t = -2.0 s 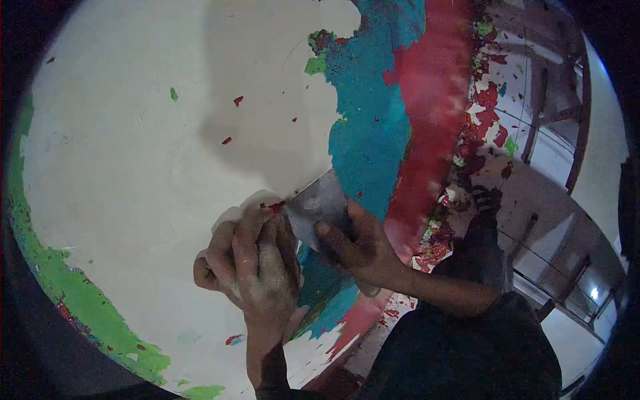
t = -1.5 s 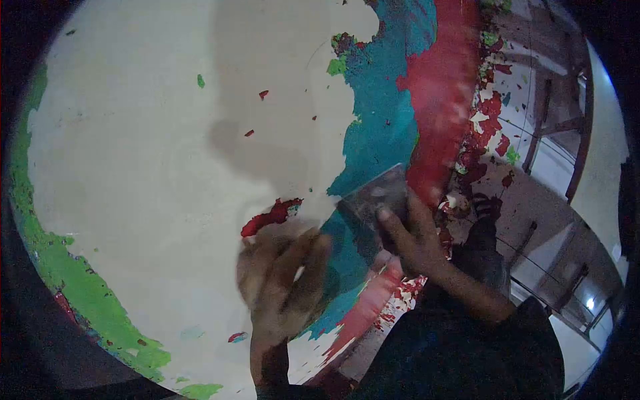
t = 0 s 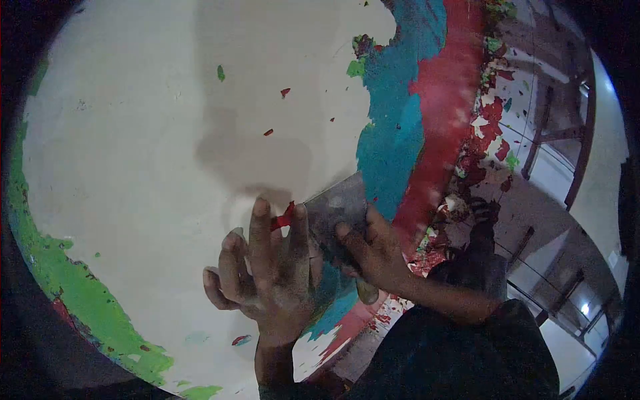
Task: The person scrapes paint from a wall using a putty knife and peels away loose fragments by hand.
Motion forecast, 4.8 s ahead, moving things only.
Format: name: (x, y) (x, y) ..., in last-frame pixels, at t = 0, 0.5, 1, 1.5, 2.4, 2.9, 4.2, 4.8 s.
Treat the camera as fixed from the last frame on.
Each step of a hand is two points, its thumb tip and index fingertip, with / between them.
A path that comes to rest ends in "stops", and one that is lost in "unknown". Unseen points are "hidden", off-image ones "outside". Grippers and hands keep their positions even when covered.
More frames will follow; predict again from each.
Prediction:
metal putty knife: (340, 220) (357, 225) (343, 221) (341, 221) (346, 221) (329, 218) (415, 314) (431, 155)
left hand: (299, 233)/(293, 216) (307, 266)/(303, 263) (290, 236)/(284, 232) (311, 237)/(283, 223) (298, 239)/(285, 234) (302, 243)/(292, 232) (356, 306)/(332, 283) (360, 201)/(315, 212)
right hand: (338, 224)/(335, 207) (357, 232)/(354, 217) (343, 230)/(340, 217) (340, 231)/(334, 213) (346, 231)/(345, 215) (326, 233)/(322, 209) (422, 331)/(423, 311) (447, 166)/(435, 149)

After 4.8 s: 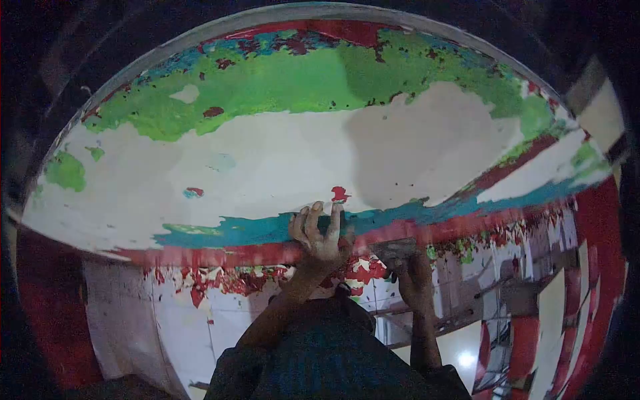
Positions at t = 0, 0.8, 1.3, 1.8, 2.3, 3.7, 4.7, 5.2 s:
metal putty knife: (396, 251) (398, 249) (343, 200) (331, 208) (326, 210) (385, 200) (398, 195) (392, 203)
left hand: (349, 227)/(337, 206) (348, 214)/(327, 204) (349, 203)/(313, 201) (348, 202)/(320, 205) (345, 198)/(327, 200) (343, 213)/(334, 203) (350, 209)/(340, 202) (344, 208)/(335, 208)
right hand: (398, 260)/(397, 251) (404, 258)/(409, 239) (373, 197)/(341, 195) (359, 202)/(320, 203) (347, 198)/(307, 202) (377, 213)/(393, 190) (389, 209)/(402, 190) (386, 216)/(398, 193)

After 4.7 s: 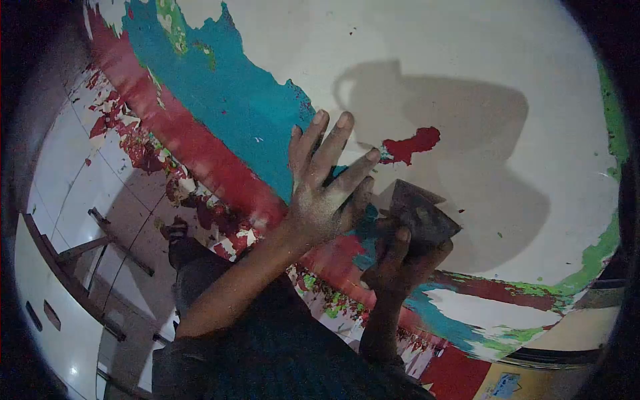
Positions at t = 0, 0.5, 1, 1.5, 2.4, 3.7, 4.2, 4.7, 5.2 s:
metal putty knife: (418, 222) (416, 224) (414, 221) (412, 226) (418, 226) (413, 226) (414, 224) (404, 209) (411, 212)
left hand: (366, 180)/(378, 159) (368, 172)/(371, 159) (362, 176)/(370, 170) (364, 166)/(374, 165) (367, 167)/(377, 158) (361, 171)/(365, 158) (370, 170)/(365, 158) (368, 173)/(370, 163) (388, 172)/(379, 166)
right hand: (399, 227)/(421, 221) (403, 233)/(424, 221) (395, 229)/(429, 219) (389, 235)/(429, 223) (402, 234)/(434, 218) (398, 232)/(431, 215) (396, 230)/(430, 216) (388, 215)/(386, 203) (389, 218)/(422, 209)

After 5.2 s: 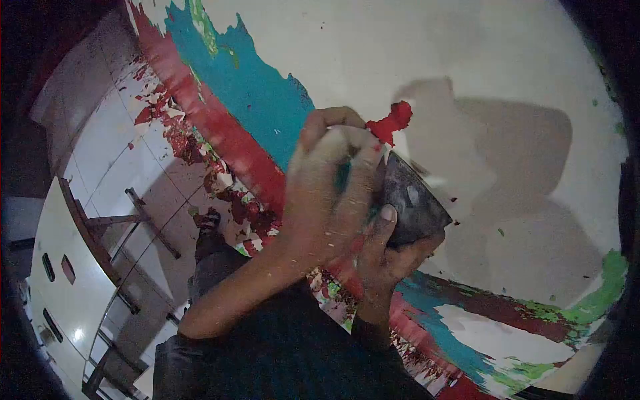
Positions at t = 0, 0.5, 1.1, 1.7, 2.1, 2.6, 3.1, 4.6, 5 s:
metal putty knife: (409, 205) (405, 209) (362, 187) (346, 175) (341, 168) (341, 178) (345, 172) (347, 173) (344, 183)
left hand: (370, 152)/(363, 147) (357, 164)/(354, 132) (359, 145)/(356, 141) (340, 111)/(377, 115) (338, 119)/(372, 133) (334, 119)/(362, 142) (339, 128)/(373, 137) (338, 127)/(380, 141) (342, 122)/(376, 143)
right hand: (384, 208)/(422, 204) (381, 214)/(416, 205) (352, 190)/(376, 181) (339, 167)/(355, 167) (335, 162)/(353, 163) (336, 170)/(355, 172) (340, 165)/(357, 165) (341, 168)/(354, 165) (338, 175)/(354, 173)

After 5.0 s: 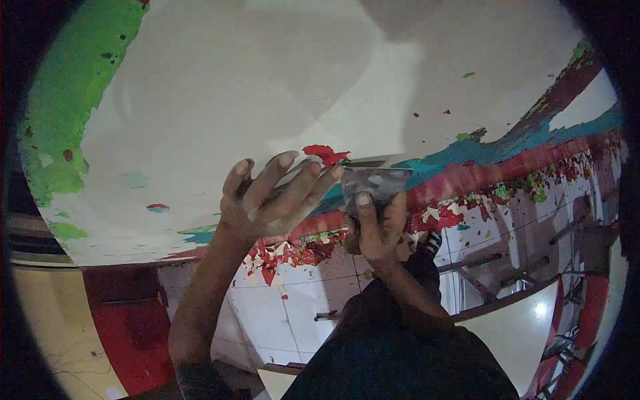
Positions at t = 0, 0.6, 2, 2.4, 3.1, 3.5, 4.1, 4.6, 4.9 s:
metal putty knife: (373, 191) (367, 185) (366, 187) (364, 185) (364, 183) (364, 185) (365, 189) (359, 185) (360, 185)
left hand: (318, 180)/(338, 170) (325, 186)/(331, 163) (313, 183)/(322, 171) (309, 180)/(326, 172) (311, 187)/(318, 180) (308, 182)/(321, 169) (312, 193)/(322, 181) (309, 179)/(322, 168) (305, 180)/(324, 167)
right hand: (362, 196)/(370, 175) (360, 192)/(364, 172) (358, 190)/(365, 171) (356, 191)/(363, 168) (360, 188)/(365, 171) (357, 191)/(364, 171) (358, 196)/(365, 172) (350, 191)/(357, 170) (351, 192)/(357, 171)

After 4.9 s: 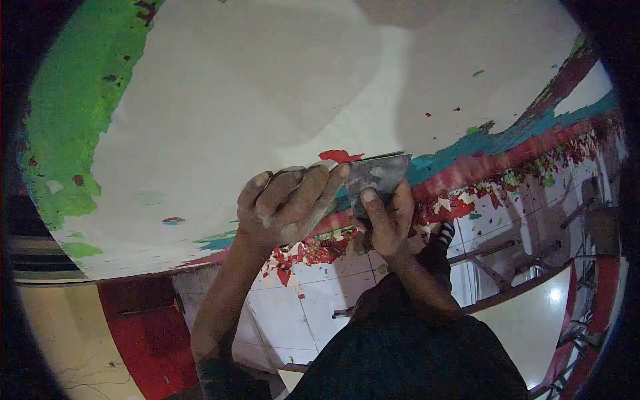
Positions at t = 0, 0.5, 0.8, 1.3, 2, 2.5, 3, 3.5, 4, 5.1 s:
metal putty knife: (376, 183) (382, 188) (372, 185) (370, 187) (369, 209) (364, 188) (360, 195) (360, 188) (359, 187) (378, 190)
left hand: (321, 182)/(340, 169) (327, 184)/(348, 176) (331, 185)/(339, 169) (334, 183)/(343, 168) (338, 210)/(337, 207) (338, 191)/(337, 155) (329, 171)/(337, 160) (341, 180)/(338, 158) (332, 180)/(343, 167) (339, 178)/(353, 173)
right hand: (367, 191)/(371, 169) (372, 198)/(376, 175) (366, 196)/(369, 176) (363, 196)/(362, 181) (366, 215)/(377, 195) (360, 195)/(358, 183) (355, 201)/(355, 187) (356, 194)/(355, 181) (353, 191)/(351, 180) (370, 198)/(373, 175)

